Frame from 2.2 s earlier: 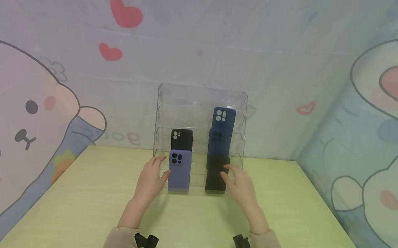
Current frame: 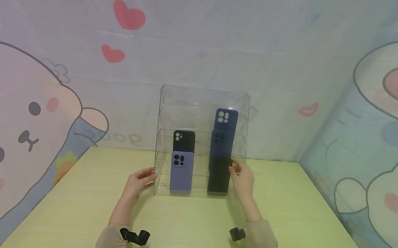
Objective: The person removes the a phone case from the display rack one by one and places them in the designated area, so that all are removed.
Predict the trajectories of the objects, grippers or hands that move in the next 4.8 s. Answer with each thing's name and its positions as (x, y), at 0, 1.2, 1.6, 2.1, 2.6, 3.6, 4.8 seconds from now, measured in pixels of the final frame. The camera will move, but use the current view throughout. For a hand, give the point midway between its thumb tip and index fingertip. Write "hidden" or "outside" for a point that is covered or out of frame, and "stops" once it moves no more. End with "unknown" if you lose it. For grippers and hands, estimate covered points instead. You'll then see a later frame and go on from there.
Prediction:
black phone case: (220, 176) (217, 177) (213, 171) (191, 180) (169, 197) (151, 216) (150, 220)
right hand: (228, 161) (225, 162) (224, 158) (203, 162) (183, 174) (165, 190) (166, 196)

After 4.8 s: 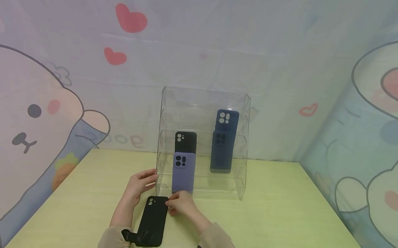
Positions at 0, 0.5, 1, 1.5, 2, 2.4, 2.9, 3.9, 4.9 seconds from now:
purple phone case: (183, 173) (183, 173) (183, 173) (183, 173) (183, 174) (182, 174) (182, 169) (179, 198) (178, 218)
right hand: (168, 197) (178, 182) (197, 157) (195, 156) (192, 156) (191, 157) (191, 154) (188, 172) (188, 190)

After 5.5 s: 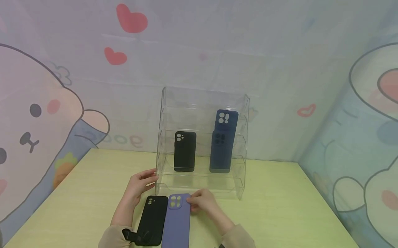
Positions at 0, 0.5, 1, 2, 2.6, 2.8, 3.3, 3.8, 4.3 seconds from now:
right hand: (187, 195) (188, 200) (188, 197) (196, 155) (196, 137) (195, 136) (193, 137) (191, 139) (194, 136)

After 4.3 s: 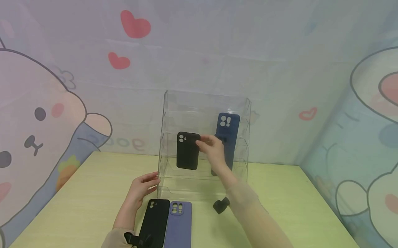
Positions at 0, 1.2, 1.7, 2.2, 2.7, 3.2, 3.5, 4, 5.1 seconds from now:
black phone case: (188, 151) (201, 172) (206, 188) (208, 201) (205, 213) (203, 221) (204, 224) (204, 228) (204, 229)
right hand: (196, 139) (210, 154) (214, 167) (215, 178) (213, 189) (211, 197) (210, 199) (209, 203) (212, 204)

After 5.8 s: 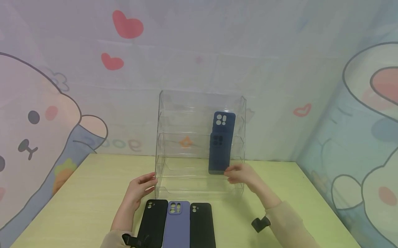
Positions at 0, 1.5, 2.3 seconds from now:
right hand: (223, 169) (227, 135) (225, 135)

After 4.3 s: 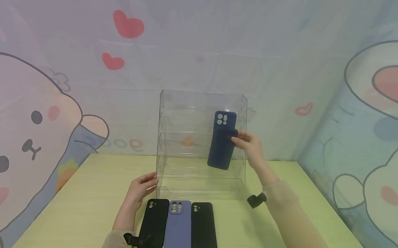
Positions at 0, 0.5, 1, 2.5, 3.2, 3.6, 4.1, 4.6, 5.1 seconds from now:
dark blue phone case: (223, 149) (224, 158) (227, 177) (228, 222) (229, 227) stops
right hand: (229, 136) (230, 142) (232, 158) (227, 197) (228, 203) (229, 205) (233, 194) (236, 164) (236, 135)

